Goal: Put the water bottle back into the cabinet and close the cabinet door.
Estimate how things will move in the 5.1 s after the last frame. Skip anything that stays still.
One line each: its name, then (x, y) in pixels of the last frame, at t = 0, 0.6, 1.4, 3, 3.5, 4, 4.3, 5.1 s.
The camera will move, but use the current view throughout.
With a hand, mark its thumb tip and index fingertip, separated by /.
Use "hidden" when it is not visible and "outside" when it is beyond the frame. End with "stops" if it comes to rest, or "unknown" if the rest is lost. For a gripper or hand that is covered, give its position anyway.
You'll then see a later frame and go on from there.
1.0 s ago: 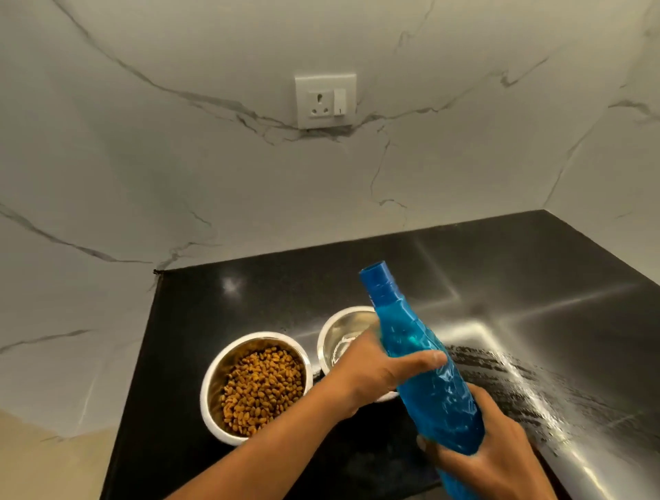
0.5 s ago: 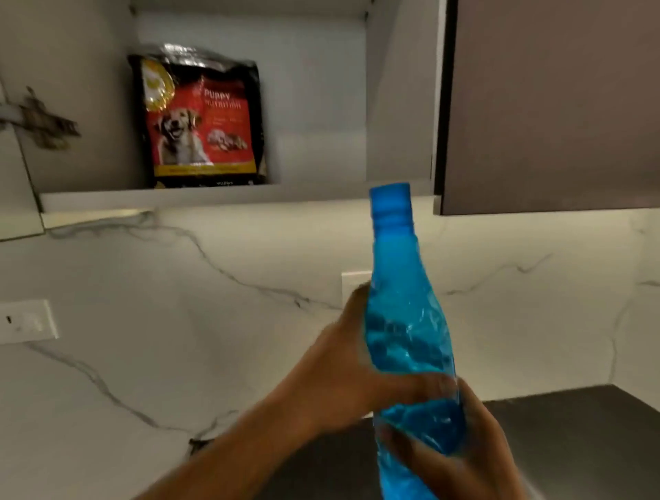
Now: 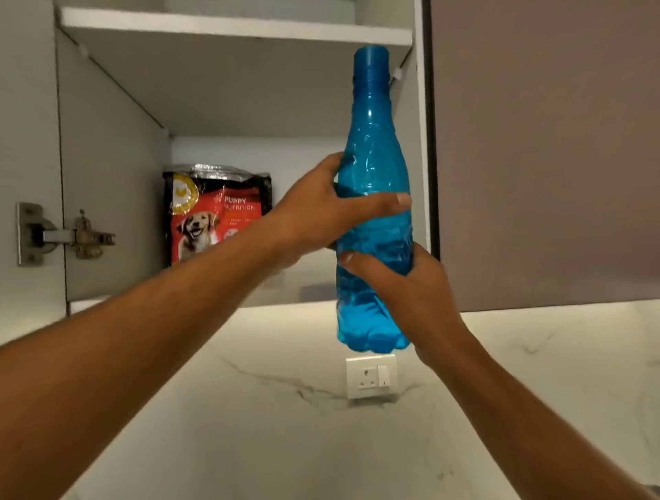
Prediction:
blue plastic water bottle: (373, 211) (354, 190) (351, 206) (350, 206) (350, 206) hidden hidden hidden
brown cabinet door: (29, 165) (29, 165) (29, 165) (29, 165) (117, 148) (210, 130) (260, 121) (234, 159)
left hand: (404, 194)/(373, 159) (371, 163)/(340, 140) (361, 204)/(342, 180) unknown
right hand: (352, 252)/(371, 241) (333, 210)/(349, 204) (333, 228)/(345, 223) unknown

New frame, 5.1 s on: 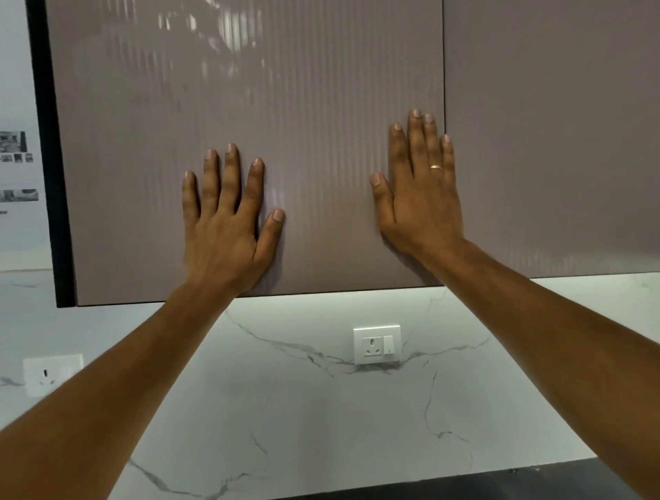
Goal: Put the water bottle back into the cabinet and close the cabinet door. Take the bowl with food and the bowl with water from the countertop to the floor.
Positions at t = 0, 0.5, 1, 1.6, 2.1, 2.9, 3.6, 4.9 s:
brown cabinet door: (247, 144) (248, 206) hidden hidden hidden hidden hidden hidden
left hand: (278, 211)/(251, 158) (278, 293)/(256, 243) outside outside outside outside outside outside
right hand: (379, 173)/(404, 122) (382, 229)/(408, 182) outside outside outside outside outside outside

